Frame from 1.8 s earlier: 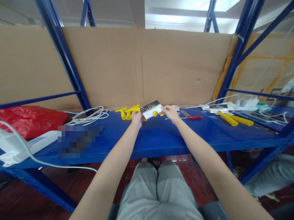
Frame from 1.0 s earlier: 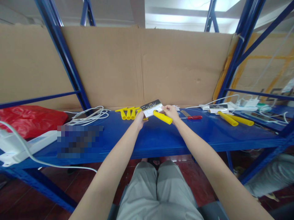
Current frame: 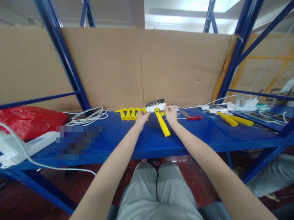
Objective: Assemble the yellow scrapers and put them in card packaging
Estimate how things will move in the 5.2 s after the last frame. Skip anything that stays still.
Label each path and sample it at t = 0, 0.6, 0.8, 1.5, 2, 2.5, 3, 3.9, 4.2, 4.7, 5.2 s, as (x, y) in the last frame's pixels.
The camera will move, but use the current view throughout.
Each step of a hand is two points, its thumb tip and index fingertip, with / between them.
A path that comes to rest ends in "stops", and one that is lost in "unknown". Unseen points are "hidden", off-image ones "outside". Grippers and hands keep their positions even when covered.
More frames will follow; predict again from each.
yellow scraper in card packaging: (159, 115) (158, 115) (158, 116) (156, 117) (155, 119) (156, 116) (158, 116) (199, 100) (217, 112) (216, 111) (219, 114)
left hand: (151, 111)/(147, 111) (163, 121)/(154, 109) (162, 122)/(154, 109) (161, 122)/(154, 108) (161, 122)/(152, 108) (162, 124)/(155, 108) (164, 125)/(155, 106) (156, 118)/(152, 107) (156, 118)/(153, 108) (157, 119)/(155, 110) (157, 120)/(156, 110)
right hand: (163, 104)/(165, 110) (162, 105)/(164, 110) (163, 104)/(164, 109) (162, 107)/(164, 110) (156, 112)/(157, 113) (153, 117)/(156, 112) (157, 117)/(155, 112) (194, 103)/(195, 99) (213, 113)/(212, 110) (216, 117)/(212, 115) (219, 115)/(225, 114)

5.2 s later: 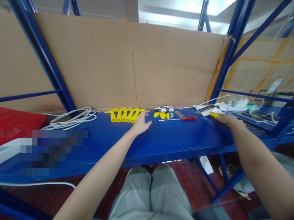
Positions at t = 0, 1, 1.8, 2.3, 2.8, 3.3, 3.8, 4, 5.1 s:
yellow scraper handle: (136, 116) (136, 116) (136, 116) (136, 116) (136, 116) (139, 116) (143, 112) (149, 115) (147, 126)
left hand: (151, 121)/(149, 111) (151, 123)/(152, 117) (150, 123)/(152, 120) (146, 120)/(149, 121) (139, 122)/(141, 117) (142, 118)/(143, 116) (142, 111)/(142, 110) (148, 115)/(150, 111) (151, 127)/(153, 119)
right hand: (213, 115)/(219, 114) (215, 116)/(220, 114) (214, 115)/(218, 113) (199, 99)/(197, 97) (180, 110)/(177, 107) (179, 110)/(176, 108) (174, 108)/(172, 110) (175, 103)/(170, 108) (159, 118)/(158, 117)

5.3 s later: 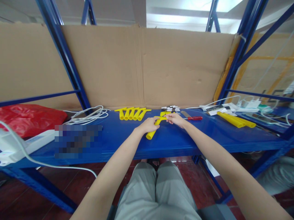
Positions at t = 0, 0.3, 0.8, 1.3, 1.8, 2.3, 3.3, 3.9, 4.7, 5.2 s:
yellow scraper handle: (155, 126) (153, 127) (153, 127) (153, 127) (152, 127) (151, 124) (149, 123) (145, 121) stops
metal scraper blade: hidden hidden hidden hidden (184, 113) (179, 113) (166, 110) (155, 112) (157, 113) (159, 115)
left hand: (158, 125)/(161, 118) (157, 126)/(158, 120) (157, 125)/(156, 120) (157, 125)/(156, 119) (157, 125)/(157, 119) (154, 125)/(156, 120) (151, 123)/(156, 117) (149, 121)/(152, 112) (148, 121)/(156, 115) (152, 121)/(159, 116)
right hand: (164, 118)/(163, 118) (173, 113)/(170, 115) (187, 116)/(187, 117) (188, 114)/(193, 114) (182, 113)/(190, 114) unknown

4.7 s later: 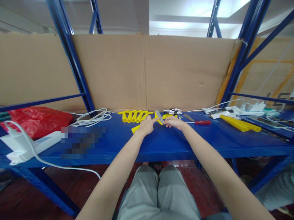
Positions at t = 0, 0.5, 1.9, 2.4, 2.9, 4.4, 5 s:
metal scraper blade: (159, 116) (162, 118) (167, 123) (164, 121) (161, 119) (161, 124) (161, 125)
left hand: (151, 124)/(159, 118) (154, 124)/(161, 118) (160, 125)/(165, 121) (158, 124)/(164, 120) (157, 122)/(160, 118) (157, 127)/(160, 124) (157, 127)/(161, 123)
right hand: (162, 124)/(164, 123) (160, 122)/(165, 124) (161, 117)/(167, 118) (160, 117)/(163, 120) (162, 122)/(164, 123) (172, 119)/(172, 118) (170, 119)/(172, 117)

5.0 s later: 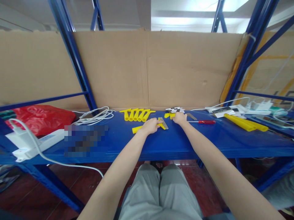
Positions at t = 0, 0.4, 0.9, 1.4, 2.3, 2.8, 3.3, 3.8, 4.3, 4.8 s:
yellow plastic clamp plate: hidden hidden (178, 106) (171, 115) (164, 122) (165, 123) (165, 121) (166, 122) stops
right hand: (172, 117)/(174, 115) (174, 117)/(174, 115) (185, 106)/(183, 107) (171, 110)/(171, 112) (164, 119)/(163, 117) (165, 118)/(165, 116) (163, 119)/(165, 120) (169, 117)/(170, 120) (184, 118)/(182, 118) (184, 118)/(182, 118)

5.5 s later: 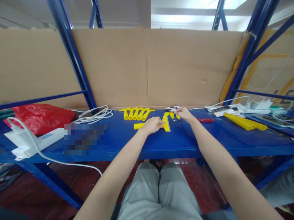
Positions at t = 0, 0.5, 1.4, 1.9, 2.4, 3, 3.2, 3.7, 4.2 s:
yellow scraper handle: (152, 125) (152, 125) (151, 124) (150, 123) (149, 122) (144, 115) (148, 120) (151, 129) (150, 129)
metal scraper blade: (169, 125) (170, 126) (168, 123) hidden hidden (139, 97) hidden hidden hidden
yellow plastic clamp plate: (167, 124) (167, 125) (166, 123) (164, 118) (164, 115) (140, 100) (146, 106) (159, 117) (158, 118)
left hand: (162, 126)/(166, 123) (163, 126)/(166, 123) (161, 124)/(165, 121) (160, 121)/(162, 113) (158, 118)/(162, 111) (147, 102)/(144, 106) (151, 108)/(149, 109) (160, 121)/(160, 120) (161, 122)/(160, 123)
right hand: (175, 113)/(174, 114) (165, 118)/(166, 120) (166, 115)/(165, 112) (162, 118)/(163, 117) (165, 112)/(166, 114) (186, 117)/(183, 116) (188, 117)/(185, 115) (185, 117)/(181, 115) (189, 118)/(188, 115)

